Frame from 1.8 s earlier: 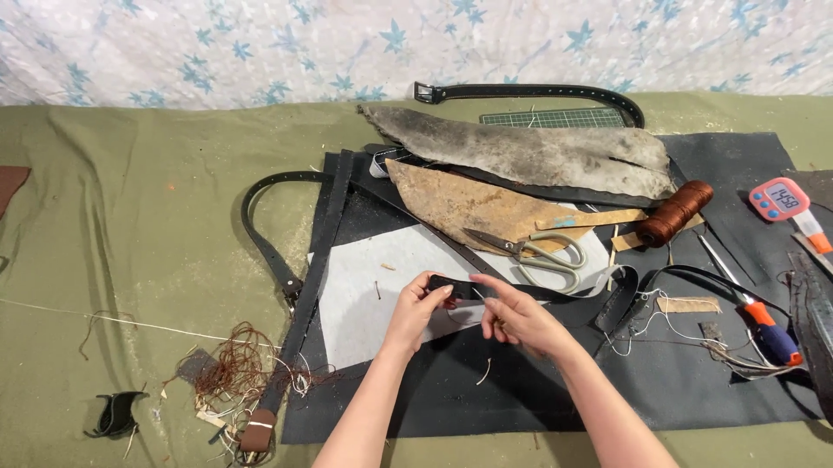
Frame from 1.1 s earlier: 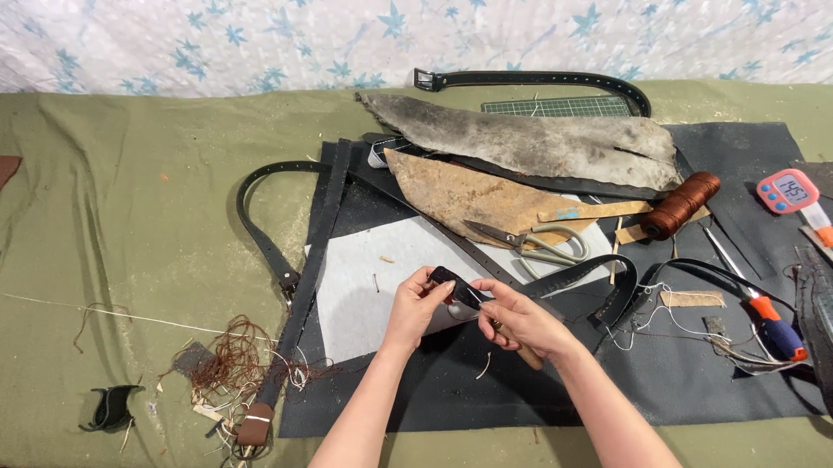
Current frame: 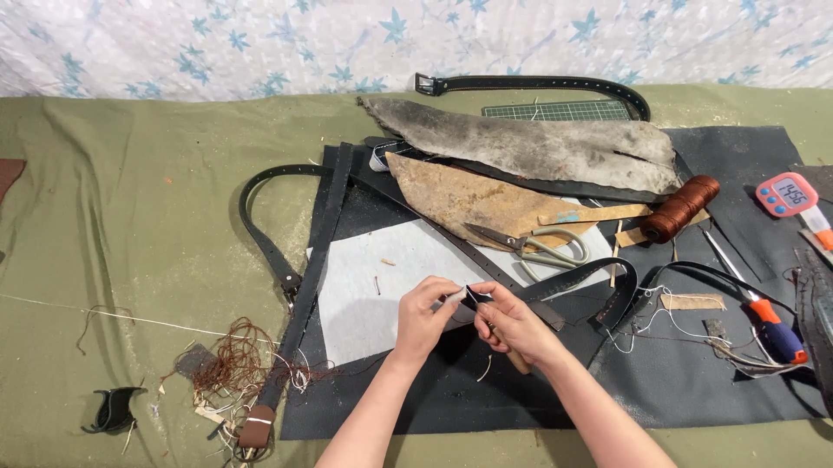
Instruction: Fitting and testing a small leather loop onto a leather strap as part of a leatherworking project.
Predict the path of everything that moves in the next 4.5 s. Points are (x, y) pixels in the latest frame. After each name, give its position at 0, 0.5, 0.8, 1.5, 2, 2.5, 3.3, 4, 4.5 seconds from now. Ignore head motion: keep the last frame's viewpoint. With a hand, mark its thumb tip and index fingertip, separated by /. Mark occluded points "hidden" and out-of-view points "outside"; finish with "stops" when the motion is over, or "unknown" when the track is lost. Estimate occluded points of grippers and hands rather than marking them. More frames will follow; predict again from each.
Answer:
left hand: (464, 295)/(462, 292) (471, 306)/(476, 305) (474, 312)/(478, 307) (477, 321)/(481, 318) (480, 316)/(476, 310) (473, 305)/(482, 295) (468, 310)/(469, 305) (452, 286)/(435, 289) (464, 293)/(461, 308)
right hand: (481, 307)/(471, 291) (483, 311)/(478, 301) (485, 312)/(481, 304) (493, 320)/(495, 325) (495, 316)/(496, 299) (490, 323)/(485, 311) (492, 321)/(482, 306) (490, 316)/(476, 300) (478, 317)/(469, 302)

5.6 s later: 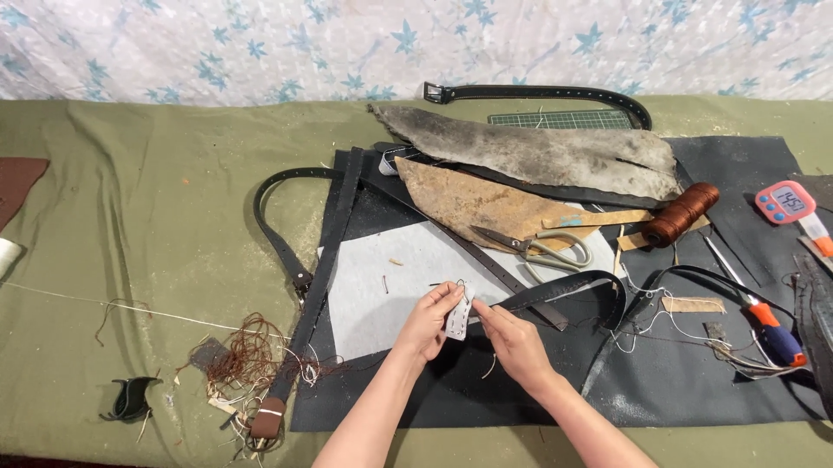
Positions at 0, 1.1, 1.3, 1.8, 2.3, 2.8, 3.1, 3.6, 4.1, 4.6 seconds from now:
black leather strap with grey backing: (553, 289) (541, 287) (544, 286) (548, 286) (541, 286) (545, 289) (575, 294) (555, 287) (540, 291) (546, 292)
wooden-handled awl: (475, 307) (480, 315) (476, 327) (490, 335) (506, 344) stops
thin dark stitching thread: (461, 285) (405, 278) (398, 280) (410, 286) (528, 291) hidden hidden hidden hidden hidden
left hand: (464, 290)/(460, 300) (450, 279)/(448, 295) (451, 280)/(448, 297) (460, 287)/(455, 306) (445, 284)/(441, 300) (447, 284)/(448, 295) (474, 298)/(472, 316) (467, 293)/(473, 306) (454, 278)/(461, 285) (439, 271)/(450, 282)
right hand: (487, 324)/(474, 303) (487, 323)/(479, 291) (484, 327)/(480, 308) (496, 312)/(493, 314) (645, 260)/(626, 290) (700, 267)/(693, 267) (497, 314)/(499, 275) (484, 306)/(469, 297) (481, 310)/(480, 326) (474, 306)/(473, 328)

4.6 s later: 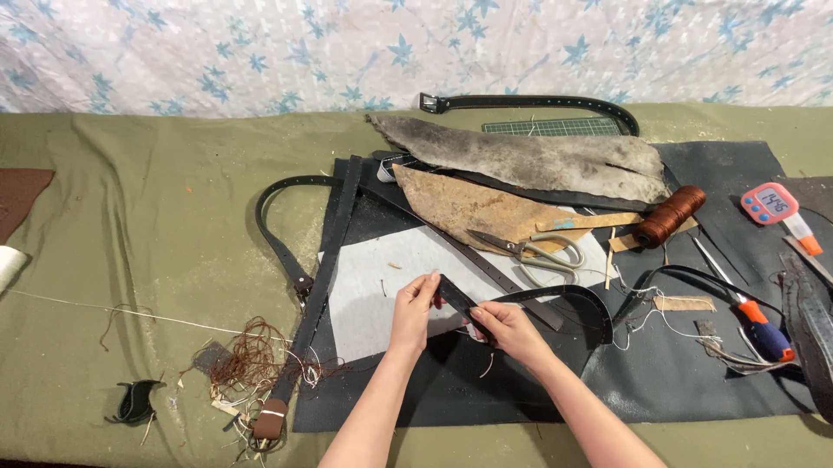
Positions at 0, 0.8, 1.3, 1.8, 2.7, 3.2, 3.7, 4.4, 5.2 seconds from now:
black leather strap with grey backing: (540, 292) (512, 275) (521, 279) (553, 293) (553, 292) (485, 298) (424, 293) (400, 296) (395, 297)
wooden-handled awl: (502, 343) (502, 343) (494, 329) (481, 309) (512, 342) (564, 316) (535, 336) (513, 298) hidden
left hand: (437, 274)/(447, 284) (418, 268)/(426, 272) (415, 268)/(423, 272) (462, 289)/(462, 292) (488, 308)/(490, 300) (445, 314)/(453, 309) (513, 301)/(530, 278) (484, 301)/(492, 297) (495, 302)/(495, 288)
right hand: (471, 307)/(470, 328) (571, 290)/(586, 244) (487, 337)/(484, 330) (487, 308)/(475, 301) (502, 291)/(507, 293) (580, 273)/(587, 276) (533, 287)/(531, 290) (499, 306)/(503, 272) (499, 302)/(480, 289)

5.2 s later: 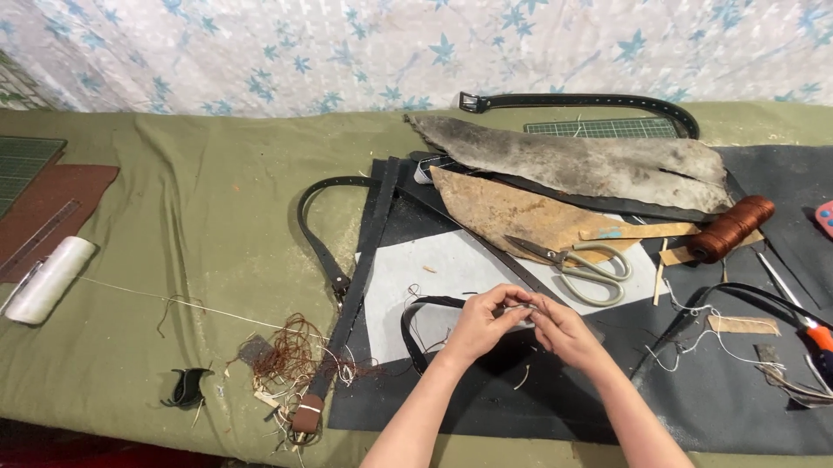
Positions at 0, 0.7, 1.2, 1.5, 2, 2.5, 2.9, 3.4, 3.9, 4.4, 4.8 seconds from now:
wooden-handled awl: hidden hidden (574, 303) (572, 308) (577, 309) (563, 348) (536, 338) (534, 345) stops
left hand: (532, 312)/(533, 298) (520, 310)/(521, 302) (526, 315)/(525, 301) (524, 318)/(526, 303) (528, 321)/(526, 308) (523, 326)/(523, 310) (516, 337)/(518, 324) (514, 342)/(516, 333) (513, 347)/(516, 340) stops
right hand: (536, 311)/(516, 297) (538, 307)/(537, 300) (546, 308)/(543, 293) (546, 310)/(542, 297) (548, 312)/(545, 301) (551, 328)/(537, 301) (543, 342)/(527, 333) (543, 350)/(523, 340) (543, 352)/(523, 346) stops

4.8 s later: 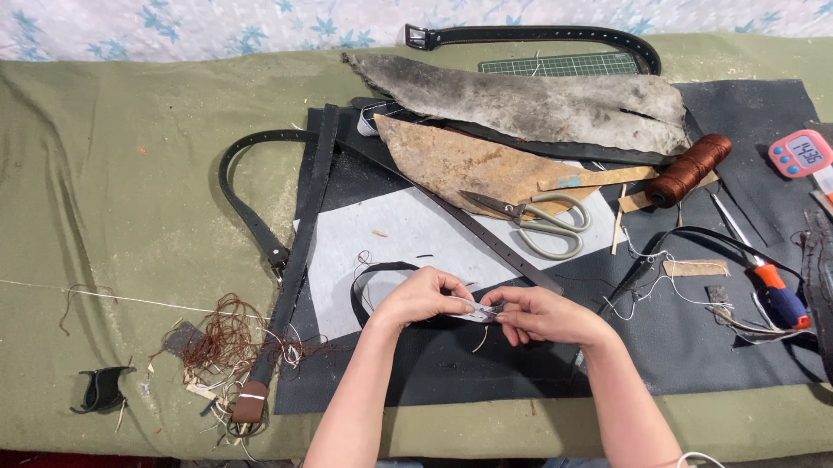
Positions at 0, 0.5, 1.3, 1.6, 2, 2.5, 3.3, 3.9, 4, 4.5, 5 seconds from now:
wooden-handled awl: (491, 312) (492, 313) (492, 310) (490, 304) (491, 279) (501, 289) (500, 296) (501, 297) (501, 297) (513, 296) hidden
left hand: (471, 312)/(474, 304) (470, 312)/(472, 304) (469, 310)/(472, 303) (469, 306)/(473, 299) (477, 276)/(474, 277) (490, 284)/(489, 285) (498, 291)/(487, 297) (492, 288)/(486, 297) (491, 288)/(485, 296) (498, 291)/(495, 293) (475, 270)/(491, 274)
right hand: (501, 317)/(480, 311) (502, 317)/(478, 311) (502, 315)/(478, 307) (501, 310)/(479, 301) (494, 283)/(482, 270) (496, 290)/(493, 277) (501, 296)/(501, 291) (499, 294)/(502, 292) (499, 293)/(502, 292) (507, 293)/(513, 294) (497, 291)/(525, 269)

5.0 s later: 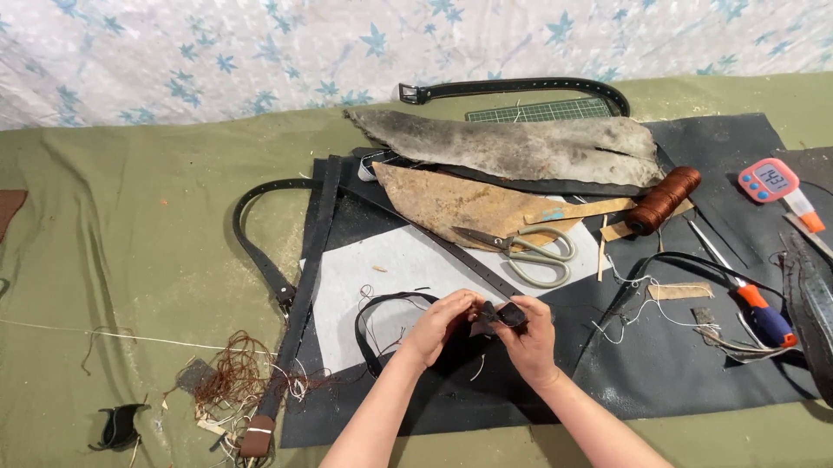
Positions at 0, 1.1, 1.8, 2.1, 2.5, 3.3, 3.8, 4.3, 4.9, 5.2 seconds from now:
wooden-handled awl: hidden (482, 302) (483, 300) (481, 297) (481, 299) (480, 299) (482, 296) (515, 321) stops
left hand: (468, 299)/(483, 303) (469, 293)/(470, 298) (470, 295)/(469, 291) (469, 294)/(469, 294) (469, 293)/(470, 295) (474, 298)/(472, 301) (471, 291)/(473, 300) (464, 289)/(469, 298) (459, 290)/(459, 298) (454, 291)/(453, 297)
right hand: (492, 319)/(517, 297) (488, 311)/(477, 298) (487, 308)/(479, 294) (489, 307)/(480, 293) (488, 307)/(476, 292) (485, 307)/(474, 295) (493, 306)/(482, 293) (493, 312)/(482, 298) (492, 315)/(474, 297) (489, 317)/(470, 302)

